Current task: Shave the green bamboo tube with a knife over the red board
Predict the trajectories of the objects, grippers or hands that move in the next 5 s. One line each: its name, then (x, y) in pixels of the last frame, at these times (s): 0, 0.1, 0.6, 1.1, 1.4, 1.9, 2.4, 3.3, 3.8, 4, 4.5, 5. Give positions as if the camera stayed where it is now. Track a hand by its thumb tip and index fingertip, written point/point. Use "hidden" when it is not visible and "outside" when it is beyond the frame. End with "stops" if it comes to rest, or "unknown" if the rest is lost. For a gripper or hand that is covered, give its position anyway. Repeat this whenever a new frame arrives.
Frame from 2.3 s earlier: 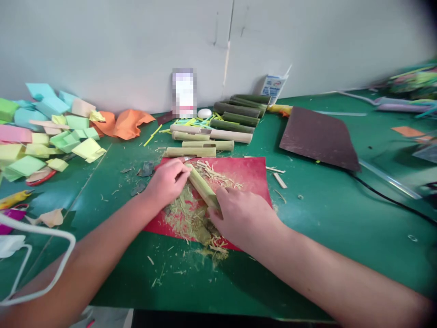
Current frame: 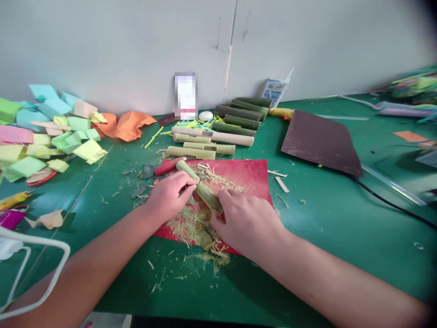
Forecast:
left hand: (195, 184)/(198, 182) (194, 184)/(198, 183) (184, 176)/(187, 174) (188, 179)/(189, 181) (187, 181)/(188, 183) (187, 182)/(189, 183) (182, 176)/(184, 177) (182, 174)/(186, 170) (189, 180)/(192, 180) (193, 182)/(195, 185) stops

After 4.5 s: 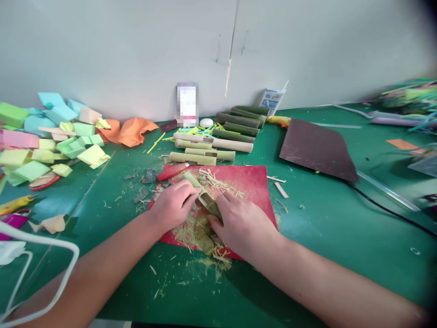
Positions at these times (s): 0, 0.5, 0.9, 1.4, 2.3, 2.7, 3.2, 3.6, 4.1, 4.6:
left hand: (194, 188)/(196, 190) (193, 186)/(194, 188) (194, 184)/(194, 188) (192, 184)/(193, 187) (189, 185)/(193, 185) (187, 183)/(190, 184) stops

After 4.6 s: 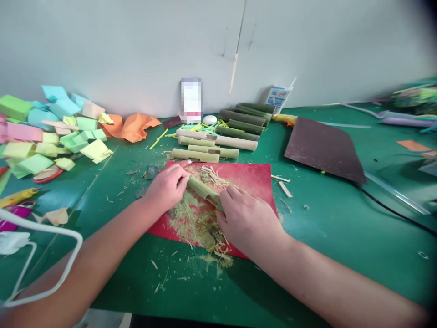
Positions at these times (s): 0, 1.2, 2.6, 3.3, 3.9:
left hand: (189, 180)/(189, 184) (193, 184)/(194, 187) (187, 179)/(189, 180) (190, 180)/(191, 182) (198, 188)/(200, 189)

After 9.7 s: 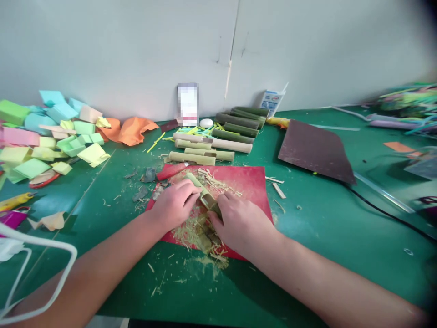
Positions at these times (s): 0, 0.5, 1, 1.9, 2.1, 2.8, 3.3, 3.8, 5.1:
left hand: (194, 185)/(196, 187) (194, 186)/(196, 186) (195, 185)/(196, 187) (195, 187)/(197, 189) (195, 187)/(197, 189) (185, 172)/(186, 171) (184, 173)/(186, 167) (189, 177)/(189, 175) (193, 179)/(196, 178)

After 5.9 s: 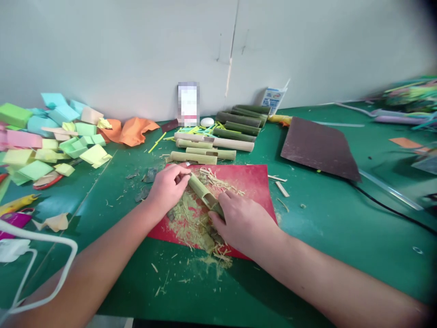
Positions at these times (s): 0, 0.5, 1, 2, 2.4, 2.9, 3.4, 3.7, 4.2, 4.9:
left hand: (191, 177)/(193, 175) (190, 176)/(191, 176) (192, 179)/(195, 177) (199, 185)/(201, 186) (198, 184)/(201, 186) (202, 194)/(207, 190) (193, 178)/(196, 173) (201, 188)/(204, 188) (202, 186)/(205, 185) (199, 182)/(199, 186)

